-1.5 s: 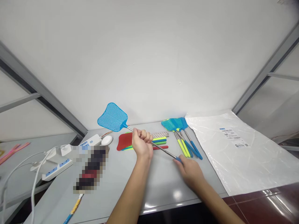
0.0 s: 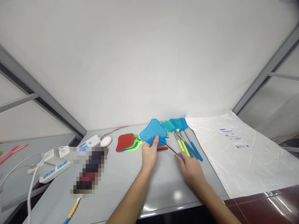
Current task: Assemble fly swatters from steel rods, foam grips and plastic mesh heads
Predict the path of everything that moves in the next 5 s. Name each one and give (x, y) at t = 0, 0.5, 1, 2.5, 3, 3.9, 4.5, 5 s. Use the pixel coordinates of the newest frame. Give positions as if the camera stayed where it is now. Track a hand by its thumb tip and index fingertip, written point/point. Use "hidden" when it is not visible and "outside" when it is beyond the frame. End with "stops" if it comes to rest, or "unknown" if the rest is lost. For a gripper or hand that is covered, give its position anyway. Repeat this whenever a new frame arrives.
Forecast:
blue fly swatter: (166, 144) (165, 146) (167, 144) (183, 135) stops
red mesh swatter head: (125, 142) (125, 142) (125, 142) (125, 142) (125, 142) (124, 138) (138, 158) (134, 174)
telescopic steel rod: hidden hidden hidden hidden hidden (150, 140) (151, 127) (165, 171)
left hand: (158, 137)/(159, 136) (156, 137)/(156, 136) (160, 138)/(161, 138) (147, 136)/(151, 137) (128, 147)/(127, 142) (130, 140)/(125, 131) (145, 166)/(145, 152) (140, 179)/(139, 166)
right hand: (177, 156)/(178, 159) (180, 161)/(177, 155) (183, 159)/(181, 154) (189, 149)/(190, 149) (177, 153)/(180, 148) (153, 135)/(154, 136) (152, 130)/(152, 129) (169, 177)/(168, 173)

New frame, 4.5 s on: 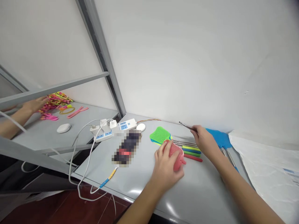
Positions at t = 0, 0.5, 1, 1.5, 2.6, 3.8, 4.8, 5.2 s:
red mesh swatter head: (174, 155) (166, 167) (167, 166) (165, 163) (158, 160) (158, 158) stops
telescopic steel rod: (192, 129) (199, 181) (197, 185) (192, 182) (187, 171) (187, 173) (201, 185) (209, 188)
left hand: (179, 166)/(182, 152) (172, 176)/(173, 162) (173, 176)/(174, 164) (172, 174)/(174, 163) (148, 163)/(140, 155) (171, 171)/(173, 167) (173, 174)/(176, 162) (173, 171)/(173, 159)
right hand: (192, 132)/(191, 131) (204, 190)/(201, 185) (203, 191)/(200, 188) (199, 188)/(196, 186) (192, 174)/(189, 172) (190, 178)/(188, 174) (175, 172)/(178, 171) (186, 175)/(188, 177)

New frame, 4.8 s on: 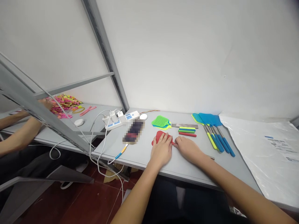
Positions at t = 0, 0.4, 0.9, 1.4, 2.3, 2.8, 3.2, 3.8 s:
telescopic steel rod: (194, 151) (200, 152) (198, 121) (212, 124) (211, 128) (208, 128) (205, 127) (212, 126)
red foam grip: (187, 134) (187, 134) (187, 134) (187, 134) (191, 123) (178, 129) (177, 135) (185, 138)
left hand: (171, 144)/(173, 137) (171, 143)/(171, 136) (182, 132)/(182, 128) (184, 136)/(182, 130) (186, 122)/(186, 123) (179, 115)/(181, 123) (185, 123)/(186, 127) (194, 135)/(195, 141)
right hand: (173, 144)/(176, 144) (181, 145)/(184, 147) (194, 118)/(193, 125) (218, 117)/(218, 116) (218, 116)/(217, 118) (213, 114)/(209, 120) (202, 117)/(201, 124) (227, 111)/(216, 118)

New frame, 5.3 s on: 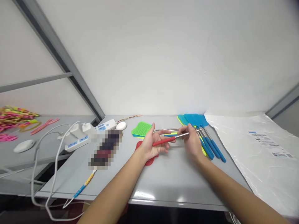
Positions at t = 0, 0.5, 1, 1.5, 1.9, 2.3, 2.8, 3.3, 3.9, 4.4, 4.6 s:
telescopic steel rod: (185, 134) (183, 140) (181, 144) (190, 132) (198, 127) (194, 125) (192, 123) (180, 134) (170, 160) (167, 159) (166, 157)
red foam grip: (164, 141) (161, 145) (163, 147) (174, 141) (185, 141) (185, 140) (185, 140) (192, 148) (182, 159) (178, 159) (177, 156)
left hand: (156, 124)/(172, 133) (150, 124)/(164, 131) (151, 126)/(165, 135) (164, 128)/(173, 141) (183, 150)/(176, 156) (183, 148)/(176, 156) (184, 148)/(180, 158) (158, 130)/(155, 140) (154, 163)/(152, 150) (150, 162)/(151, 148) (148, 159)/(151, 146)
right hand: (188, 124)/(180, 133) (179, 133)/(171, 139) (175, 138)/(167, 145) (189, 122)/(181, 134) (201, 116)/(192, 130) (191, 119)/(184, 131) (191, 120)/(181, 132) (177, 144)/(179, 147) (176, 165)/(173, 166) (171, 164)/(169, 167) (169, 160)/(169, 165)

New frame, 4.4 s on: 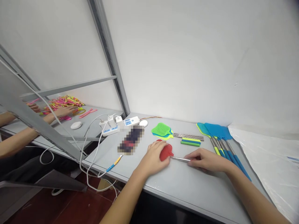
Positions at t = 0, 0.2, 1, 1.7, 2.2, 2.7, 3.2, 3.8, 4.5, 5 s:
red mesh swatter head: (164, 151) (163, 150) (161, 149) (160, 152) (159, 152) (158, 149) (157, 133) (159, 132) (150, 130) (148, 131)
telescopic steel rod: (185, 159) (184, 157) (185, 155) (185, 157) (183, 156) (182, 153) (177, 147) (177, 151) (169, 146) (169, 148)
red foam grip: (196, 162) (195, 158) (197, 157) (199, 158) (196, 158) (194, 157) (188, 155) (185, 155) (181, 157) (182, 157)
left hand: (169, 158)/(170, 146) (168, 155)/(171, 144) (163, 147)/(161, 136) (162, 144)/(164, 145) (161, 144)/(163, 146) (159, 141)/(162, 142) (166, 137)/(174, 137) (169, 140)/(177, 142) (159, 134)/(167, 138) (158, 136)/(166, 140)
right hand: (189, 164)/(186, 168) (188, 160)/(187, 166) (190, 158)/(190, 167) (191, 160)/(192, 167) (187, 159)/(187, 164) (185, 156)/(182, 158) (180, 151)/(179, 155) (180, 152)/(179, 162) (178, 154)/(175, 162) (180, 156)/(185, 167)

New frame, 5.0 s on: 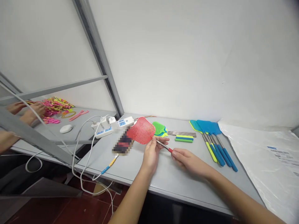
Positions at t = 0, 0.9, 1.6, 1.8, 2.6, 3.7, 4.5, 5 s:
red mesh swatter head: (142, 131) (128, 113) (129, 100) (122, 97) (107, 86) (102, 78) (120, 86) (126, 89)
telescopic steel rod: (163, 146) (171, 146) (169, 136) (163, 130) (163, 124) (157, 116) (160, 120) (165, 122)
red foam grip: (175, 154) (211, 179) (210, 172) (201, 161) (222, 161) (233, 160) (217, 161) (220, 161)
left hand: (152, 135)/(160, 139) (156, 131)/(162, 137) (170, 134)/(179, 140) (162, 126)/(169, 133) (164, 119)/(169, 125) (183, 124)/(188, 130) (195, 136)/(198, 140) (173, 122)/(183, 126)
right hand: (174, 153)/(178, 163) (212, 177)/(205, 184) (204, 168)/(206, 177) (197, 159)/(200, 167) (216, 158)/(218, 166) (226, 157)/(227, 162) (219, 161)/(216, 159) (218, 162)/(215, 161)

